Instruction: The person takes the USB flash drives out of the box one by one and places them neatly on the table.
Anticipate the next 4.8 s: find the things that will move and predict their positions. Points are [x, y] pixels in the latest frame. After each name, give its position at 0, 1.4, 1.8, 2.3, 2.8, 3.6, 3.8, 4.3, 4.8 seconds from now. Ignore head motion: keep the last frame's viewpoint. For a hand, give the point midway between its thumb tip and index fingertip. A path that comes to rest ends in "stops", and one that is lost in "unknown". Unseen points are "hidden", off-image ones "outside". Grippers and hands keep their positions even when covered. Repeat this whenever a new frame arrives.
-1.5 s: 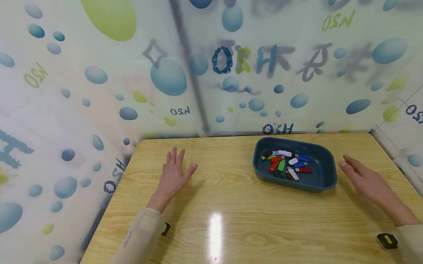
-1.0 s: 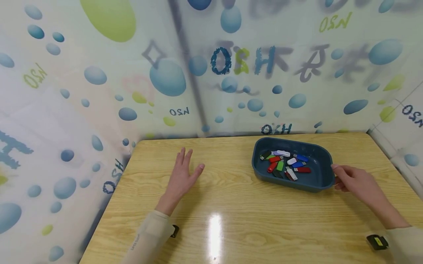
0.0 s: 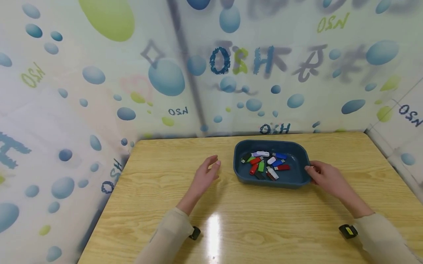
dark blue plastic box: [272, 164] [255, 161] [257, 161] [256, 159] [256, 158] [252, 158] stops
brown and silver USB drive: [270, 175] [270, 175] [265, 170] [261, 165] [258, 161] [300, 162] [302, 169] [306, 176] [306, 174]
right hand: [302, 168] [257, 163] [252, 173] [251, 173] [252, 165] [295, 159] [297, 166] [302, 174] [303, 180]

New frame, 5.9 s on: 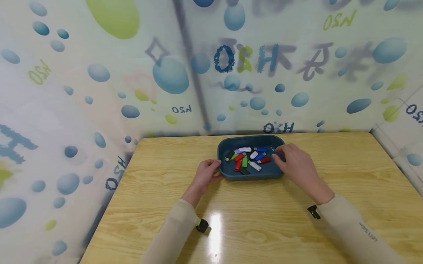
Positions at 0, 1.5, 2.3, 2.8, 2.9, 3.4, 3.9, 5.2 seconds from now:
white USB drive: [255, 166] [251, 163] [258, 158] [274, 153] [278, 153] [300, 156] [318, 162] [322, 178]
right hand: [272, 155] [249, 166] [257, 163] [272, 159] [276, 158] [297, 160] [316, 166] [321, 184]

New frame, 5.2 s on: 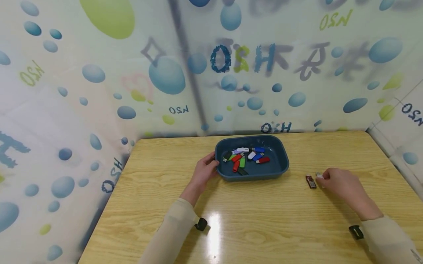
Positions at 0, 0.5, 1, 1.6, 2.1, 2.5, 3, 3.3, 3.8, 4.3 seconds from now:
black USB drive: [242, 172] [242, 172] [242, 172] [242, 172] [242, 172] [242, 172] [242, 170] [243, 169] [250, 158] [275, 156]
right hand: [319, 184] [318, 184] [312, 171] [259, 159] [241, 164] [240, 174] [239, 172] [242, 173] [248, 164] [272, 160]

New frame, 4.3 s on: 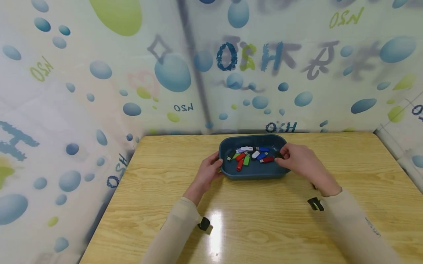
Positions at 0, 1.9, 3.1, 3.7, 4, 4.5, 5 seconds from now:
black USB drive: [280, 155] [345, 182] [344, 181] [339, 178] [339, 179] [339, 179] [338, 183]
right hand: [277, 159] [346, 178] [338, 184] [337, 186] [335, 186] [335, 186] [328, 168]

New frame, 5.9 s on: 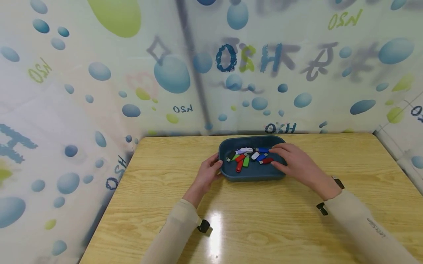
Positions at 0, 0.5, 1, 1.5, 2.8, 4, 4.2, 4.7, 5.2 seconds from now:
dark red USB drive: [267, 161] hidden hidden hidden [263, 161] [286, 152] [296, 151] [324, 155] [345, 164]
right hand: [268, 159] [259, 157] [257, 160] [259, 163] [257, 163] [281, 156] [291, 154] [318, 159] [337, 167]

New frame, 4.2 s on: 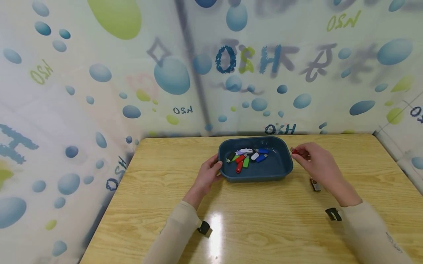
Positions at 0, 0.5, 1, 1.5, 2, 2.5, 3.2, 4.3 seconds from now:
dark red USB drive: [296, 152] [324, 156] [344, 165] [349, 173] [349, 181] [348, 180] [348, 180] hidden
right hand: [291, 155] [318, 160] [336, 168] [344, 175] [346, 182] [344, 182] [345, 183] [318, 161]

